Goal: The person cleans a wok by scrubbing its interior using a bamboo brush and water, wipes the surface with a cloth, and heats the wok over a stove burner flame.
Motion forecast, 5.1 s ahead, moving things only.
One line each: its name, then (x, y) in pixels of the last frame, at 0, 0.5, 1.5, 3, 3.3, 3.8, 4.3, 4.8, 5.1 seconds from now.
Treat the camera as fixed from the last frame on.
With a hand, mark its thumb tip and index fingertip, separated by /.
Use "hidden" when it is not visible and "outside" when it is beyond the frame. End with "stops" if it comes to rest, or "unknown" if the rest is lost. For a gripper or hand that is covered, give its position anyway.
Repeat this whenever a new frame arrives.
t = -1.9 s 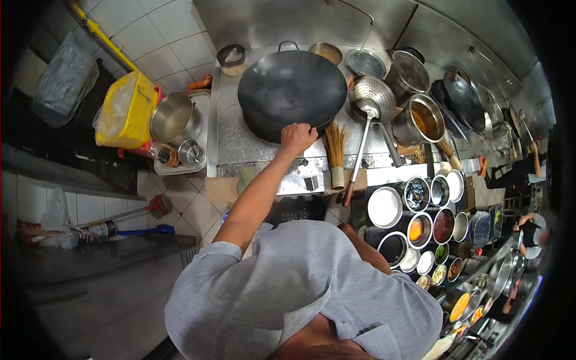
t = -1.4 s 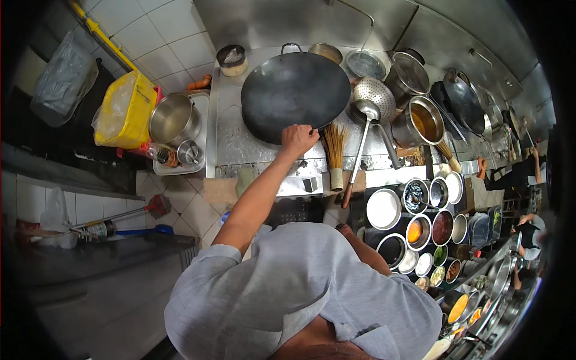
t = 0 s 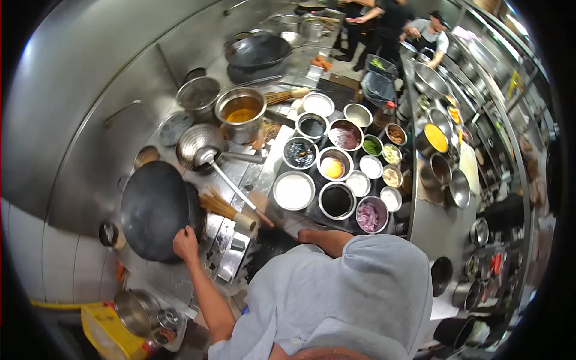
large black wok: (157, 211) (162, 204) hidden (143, 222) (146, 221) (151, 220) stops
right hand: (291, 240)/(300, 239) (309, 251)/(311, 249) (312, 258)/(314, 257) (299, 255)/(305, 254) (290, 246)/(293, 241) (286, 241)/(288, 239) (287, 238)/(290, 237) (271, 212)/(267, 224) (252, 216)/(257, 219)

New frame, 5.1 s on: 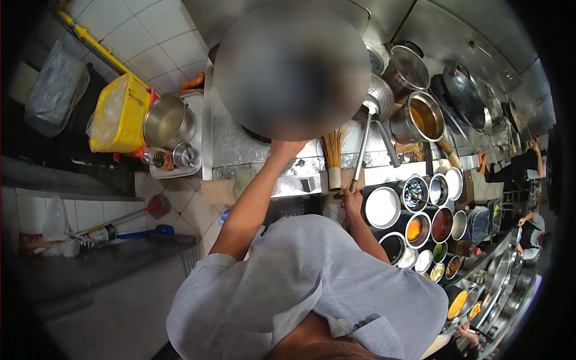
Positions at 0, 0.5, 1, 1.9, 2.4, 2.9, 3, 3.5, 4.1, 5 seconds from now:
long steel ladle with wooden grip: (364, 141) (379, 65) (367, 115) (359, 143) stops
right hand: (346, 186)/(344, 190) (377, 95)/(374, 100) (349, 162)/(355, 155) (343, 183)/(347, 186) stops

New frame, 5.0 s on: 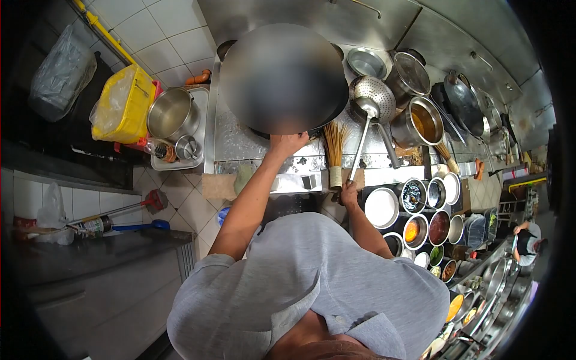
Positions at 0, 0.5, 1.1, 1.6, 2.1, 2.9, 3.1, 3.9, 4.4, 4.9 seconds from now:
left hand: (304, 132)/(298, 134) (304, 132)/(298, 133) (304, 132)/(297, 134) (304, 132)/(297, 134) (304, 132)/(297, 134) (304, 132)/(297, 134) (309, 131)/(302, 133) (311, 138)/(304, 134) (309, 145)/(303, 129) (308, 145)/(302, 129)

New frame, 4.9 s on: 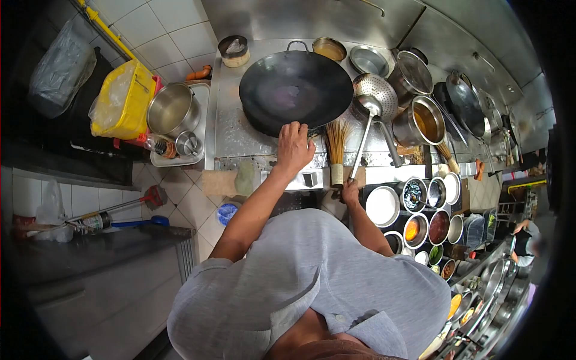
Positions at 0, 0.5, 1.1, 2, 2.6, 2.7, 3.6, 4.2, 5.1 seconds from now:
large black wok: (296, 90) (295, 89) (295, 88) (294, 89) (294, 87) (294, 87) hidden hidden (288, 81)

